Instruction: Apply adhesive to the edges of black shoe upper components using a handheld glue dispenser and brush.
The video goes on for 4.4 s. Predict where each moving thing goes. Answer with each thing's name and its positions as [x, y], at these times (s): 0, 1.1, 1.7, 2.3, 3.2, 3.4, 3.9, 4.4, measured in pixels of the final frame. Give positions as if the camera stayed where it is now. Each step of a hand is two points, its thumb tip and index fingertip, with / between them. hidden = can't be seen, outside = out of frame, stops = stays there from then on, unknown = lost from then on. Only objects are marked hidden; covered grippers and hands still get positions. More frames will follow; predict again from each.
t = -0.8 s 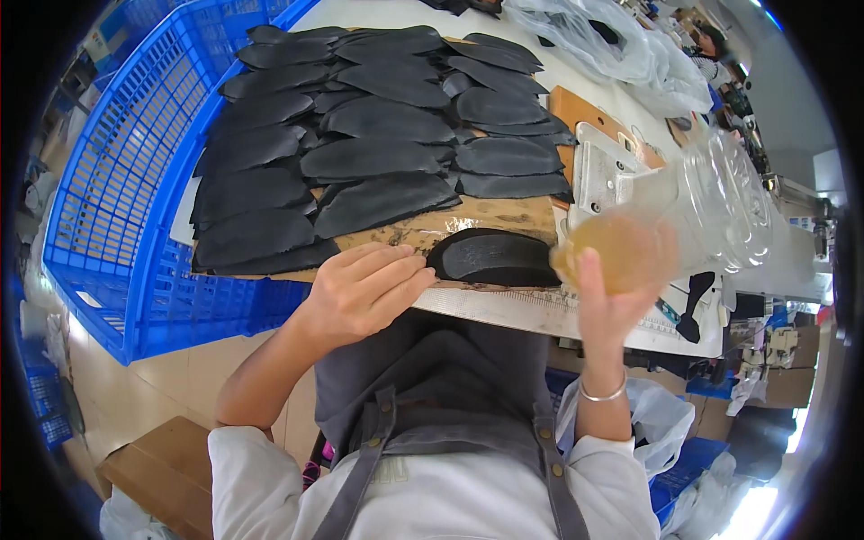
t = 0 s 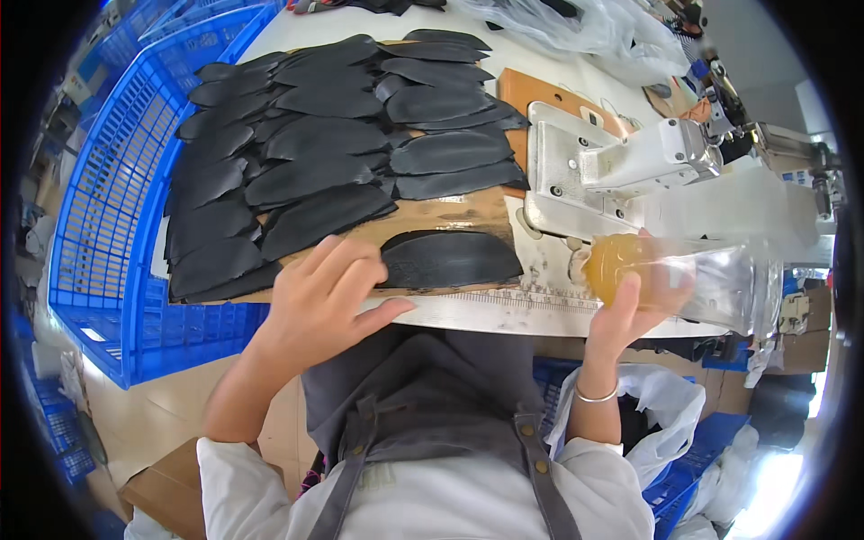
clear plastic glue bottle: [682, 279] [615, 258] [620, 260] [617, 264] [494, 186] [575, 165] [470, 208] [686, 273]
black shoe upper piece: [450, 258] [425, 226] [452, 182] [459, 180] stops
left hand: [392, 300]/[384, 275] [425, 234]/[407, 226] [462, 138]/[452, 134] [403, 252]/[398, 230] [357, 304]/[363, 288] [356, 297]/[363, 281] [354, 296]/[359, 284] [398, 300]/[389, 267]
right hand: [616, 268]/[673, 243] [583, 324]/[583, 223] [596, 319]/[583, 229] [598, 317]/[589, 231] [394, 290]/[402, 207] [463, 239]/[534, 170] [382, 300]/[387, 239] [637, 267]/[680, 247]

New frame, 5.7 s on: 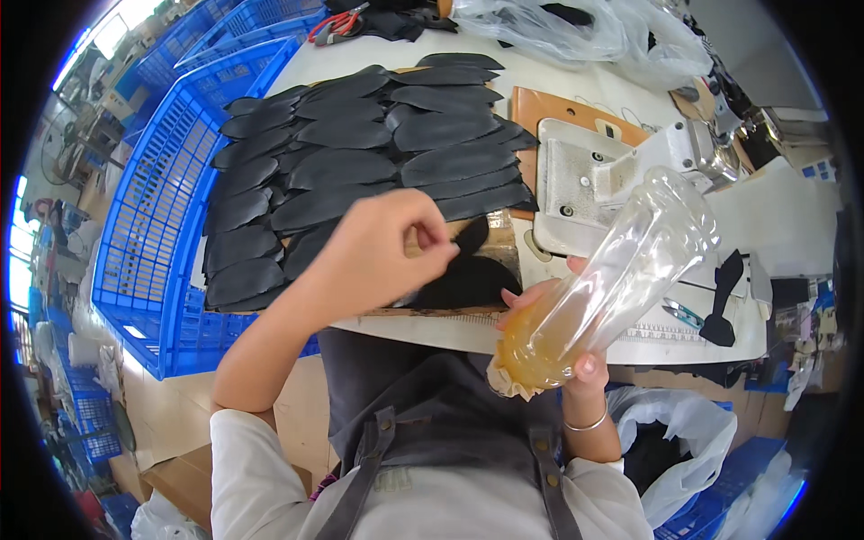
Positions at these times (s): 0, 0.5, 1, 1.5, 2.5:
clear plastic glue bottle: [607, 288] [609, 283] [608, 285] [561, 233] [614, 299]
black shoe upper piece: [466, 242] [445, 185] [473, 210] [455, 205] [455, 205]
left hand: [442, 252]/[428, 242] [460, 177]/[446, 176] [470, 221]/[454, 195] [374, 314]/[376, 301] [371, 315]/[372, 303]
right hand: [580, 363]/[560, 253] [591, 355]/[565, 249] [593, 353]/[568, 249] [458, 300]/[538, 192] [494, 311]/[615, 228]

